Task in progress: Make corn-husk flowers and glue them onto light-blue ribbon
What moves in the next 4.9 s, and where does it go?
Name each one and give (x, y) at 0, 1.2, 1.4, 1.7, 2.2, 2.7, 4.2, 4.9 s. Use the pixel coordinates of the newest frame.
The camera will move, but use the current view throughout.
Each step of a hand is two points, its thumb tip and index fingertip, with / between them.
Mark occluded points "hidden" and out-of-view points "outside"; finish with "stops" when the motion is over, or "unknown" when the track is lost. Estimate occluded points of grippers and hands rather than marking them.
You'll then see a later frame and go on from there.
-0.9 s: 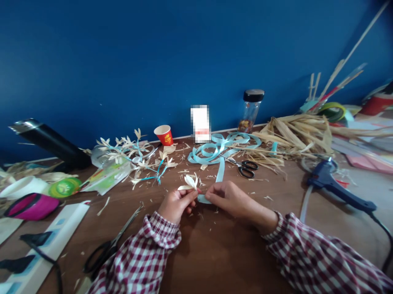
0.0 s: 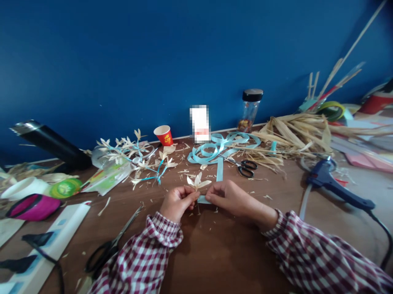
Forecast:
light-blue ribbon strip: (219, 177) (215, 196) (216, 198) (225, 193) (234, 192) (243, 191) stops
left hand: (201, 192)/(196, 195) (200, 192)/(194, 195) (201, 194)/(195, 196) (200, 195)/(196, 197) (198, 195)/(196, 197) (198, 194)/(197, 196) (186, 204)/(196, 196) (185, 204)/(197, 196)
right hand: (207, 198)/(209, 203) (219, 193)/(226, 198) (220, 195)/(230, 199) (232, 187)/(240, 190) (244, 181)/(242, 180) (209, 207)/(202, 207) (212, 209)/(207, 209) (212, 209)/(207, 208)

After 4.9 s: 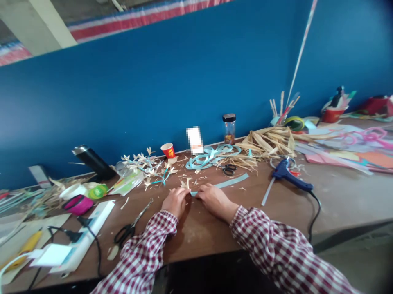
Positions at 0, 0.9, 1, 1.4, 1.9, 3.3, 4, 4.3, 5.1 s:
light-blue ribbon strip: (222, 185) (222, 185) (222, 184) (222, 184) (208, 187) (215, 179) stops
left hand: (182, 197)/(191, 192) (186, 207)/(195, 202) (186, 208)/(194, 202) (187, 207)/(195, 202) (186, 207)/(194, 203) (192, 188)/(190, 194) (190, 185)/(191, 189) (193, 184)/(192, 191) (195, 189)/(192, 194)
right hand: (200, 198)/(198, 199) (202, 197)/(202, 200) (202, 197)/(202, 200) (201, 197)/(199, 199) (208, 189)/(206, 190) (202, 190)/(202, 192) (199, 191)/(196, 193) (199, 191)/(198, 195) (203, 189)/(201, 192)

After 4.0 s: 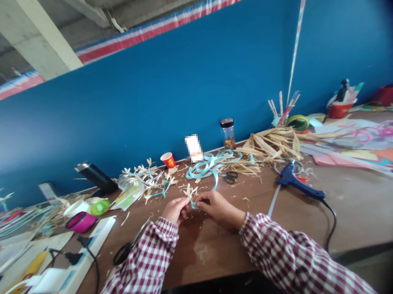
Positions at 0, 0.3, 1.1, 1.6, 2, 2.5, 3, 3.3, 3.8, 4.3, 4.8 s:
corn-husk flower on a thin stem: (190, 193) (189, 193) (188, 197) (191, 201) (193, 201) (193, 198) (196, 197) (197, 197) (198, 198) (197, 197) (194, 198)
dark blue hot glue gun: (292, 178) (292, 178) (292, 178) (292, 178) (292, 178) (292, 178) (292, 178) (292, 178) (290, 177) (297, 179) (218, 202)
left hand: (189, 197)/(190, 202) (192, 196)/(191, 203) (195, 202)/(192, 207) (193, 209)/(191, 214) (188, 215)/(190, 210) (192, 211)/(191, 217) (196, 213)/(197, 207) (196, 213)/(197, 205) (198, 214)/(199, 211) (197, 218)/(200, 216) (196, 220)/(199, 217)
right hand: (197, 204)/(195, 207) (198, 204)/(197, 209) (202, 201)/(201, 204) (204, 204)/(204, 207) (206, 204)/(207, 206) (208, 201)/(208, 204) (207, 202)/(206, 199) (229, 211)/(223, 201) (303, 188)/(301, 181) (296, 186)/(292, 184) (213, 208)/(218, 217)

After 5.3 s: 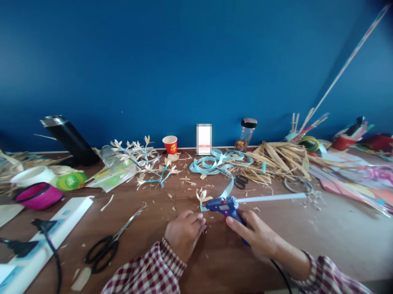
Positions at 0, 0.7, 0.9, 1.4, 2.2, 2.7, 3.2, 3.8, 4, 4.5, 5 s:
corn-husk flower on a thin stem: (202, 197) (202, 197) (202, 197) (201, 197) (202, 197) (203, 197) (202, 197) (203, 197) (204, 197) (201, 197) (202, 185)
dark blue hot glue gun: (226, 207) (225, 207) (225, 208) (225, 208) (224, 205) (229, 207) (225, 205) (238, 208) (263, 209) (295, 196) (297, 196)
left hand: (204, 224)/(205, 222) (204, 223)/(205, 222) (204, 224)/(205, 222) (204, 223)/(205, 221) (204, 223)/(205, 222) (204, 223)/(205, 222) (204, 223)/(205, 222) (203, 224)/(206, 220) (203, 224)/(205, 220) (198, 202)/(194, 208) (203, 189)/(199, 194)
right hand: (229, 217)/(235, 228) (227, 216)/(232, 226) (229, 217)/(226, 220) (229, 217)/(229, 223) (227, 213)/(232, 223) (232, 217)/(231, 222) (230, 215)/(231, 220) (240, 221)/(241, 221) (270, 222)/(267, 203) (305, 207)/(305, 192) (234, 216)/(228, 217)

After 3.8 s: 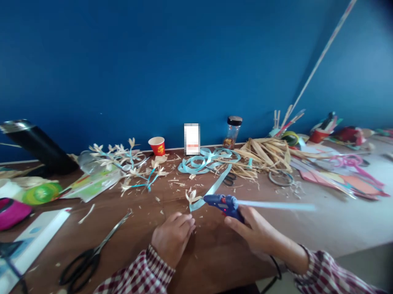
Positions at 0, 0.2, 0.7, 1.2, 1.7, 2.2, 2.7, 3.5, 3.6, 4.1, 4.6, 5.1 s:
corn-husk flower on a thin stem: (192, 198) (193, 197) (190, 198) (191, 185) (188, 185) (186, 188) stops
light-blue ribbon strip: (214, 188) (214, 188) (214, 188) (216, 186) (206, 179) stops
dark blue hot glue gun: (225, 205) (249, 204) (279, 188) stops
left hand: (192, 224)/(195, 221) (192, 225)/(195, 220) (186, 203)/(183, 210) (191, 189)/(187, 195) (190, 188)/(187, 189) (188, 190)/(188, 193) (190, 192)/(188, 191) (192, 194)/(188, 191) (193, 194)/(189, 191) (195, 194)/(189, 193) (194, 194)/(189, 187) (194, 193)/(187, 190)
right hand: (227, 218)/(229, 217) (255, 216)/(253, 198) (287, 198)/(287, 184) (221, 214)/(215, 215) (200, 189)/(196, 190) (203, 189)/(198, 192) (202, 190)/(196, 194) (199, 194)/(198, 191) (196, 199)/(197, 190) (194, 203)/(199, 191) stops

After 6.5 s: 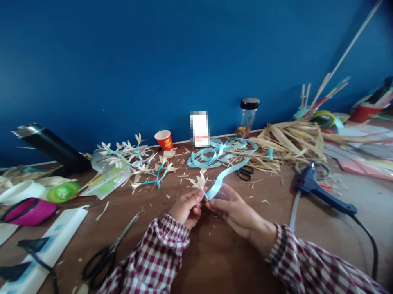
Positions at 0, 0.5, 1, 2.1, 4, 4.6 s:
right hand: (211, 202)/(213, 189) (210, 203)/(211, 194) (211, 199)/(214, 189) (211, 197)/(216, 189) (208, 203)/(213, 197) (209, 201)/(215, 197)

